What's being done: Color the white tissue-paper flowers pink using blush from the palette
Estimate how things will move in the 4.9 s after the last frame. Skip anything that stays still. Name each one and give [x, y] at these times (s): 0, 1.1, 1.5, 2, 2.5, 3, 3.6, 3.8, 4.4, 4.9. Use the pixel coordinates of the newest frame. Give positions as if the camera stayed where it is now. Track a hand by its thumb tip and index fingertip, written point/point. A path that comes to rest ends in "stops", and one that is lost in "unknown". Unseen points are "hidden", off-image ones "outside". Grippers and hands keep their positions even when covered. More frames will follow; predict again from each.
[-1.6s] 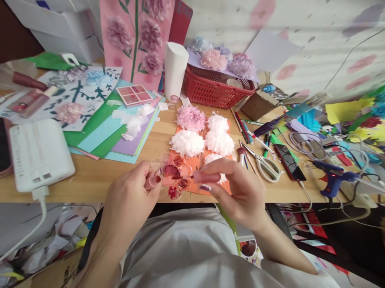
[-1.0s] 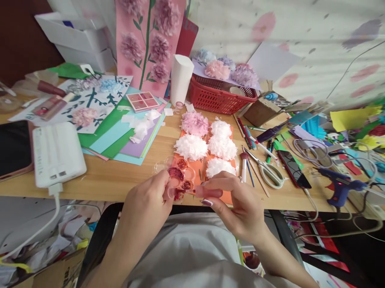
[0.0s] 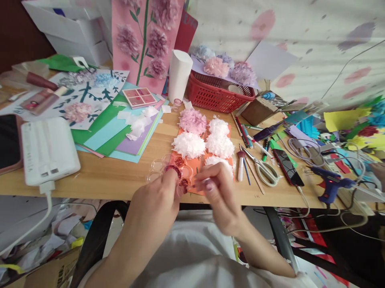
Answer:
pink lip gloss tube: hidden [145, 170] [145, 169] [145, 169] [146, 169] [150, 158] [155, 159] stops
pink lip gloss applicator cap: [201, 186] [206, 194] [204, 194] [194, 198] [198, 189] [201, 180] [196, 179] [192, 176] [189, 177] [195, 175]
left hand: [171, 190]/[177, 192] [151, 167]/[144, 172] [151, 167]/[143, 171] [150, 166]/[142, 172] [151, 166]/[142, 172] [154, 158]/[146, 161] [158, 158]/[150, 160] stops
right hand: [198, 189]/[191, 190] [197, 194]/[200, 195] [194, 191]/[197, 198] [199, 198]/[192, 205] [192, 206]/[197, 210] [201, 183]/[197, 185] [193, 179]/[190, 185] [189, 177]/[188, 183] [188, 178]/[190, 183] [199, 182]/[198, 190]

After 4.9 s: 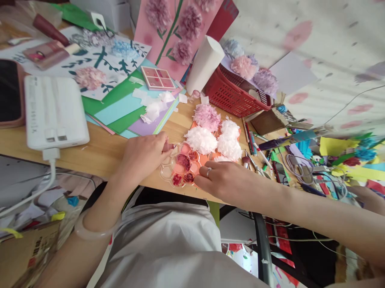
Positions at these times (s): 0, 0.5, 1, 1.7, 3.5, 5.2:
pink lip gloss tube: [167, 147] [169, 146] [167, 149] [199, 186] [31, 42] [122, 49]
pink lip gloss applicator cap: [208, 171] [219, 170] [233, 168] [230, 195] hidden hidden
left hand: [169, 148]/[162, 148] [169, 146]/[161, 147] [174, 149]/[165, 148] [192, 178]/[199, 187] [43, 36]/[22, 42] [256, 195]/[257, 195]
right hand: [209, 179]/[207, 187] [208, 188]/[212, 192] [233, 176]/[229, 168] [231, 200]/[225, 195] [273, 193]/[259, 195] [300, 183]/[276, 198]

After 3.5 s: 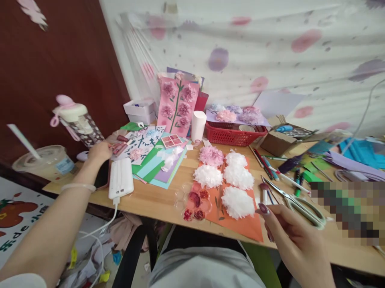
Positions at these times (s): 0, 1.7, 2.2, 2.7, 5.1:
pink lip gloss tube: [117, 149] [147, 148] stops
clear flower-shaped mixing palette: [193, 200] [193, 200] [193, 200] [193, 200] [209, 180]
left hand: [122, 146]/[115, 150] [258, 221]/[268, 225] [267, 237]/[288, 251] [171, 189]/[168, 190] [203, 185]/[192, 176]
right hand: [260, 213]/[261, 220] [274, 199]/[259, 216] [277, 226]/[266, 229] [281, 205]/[285, 220] [299, 223]/[298, 199]

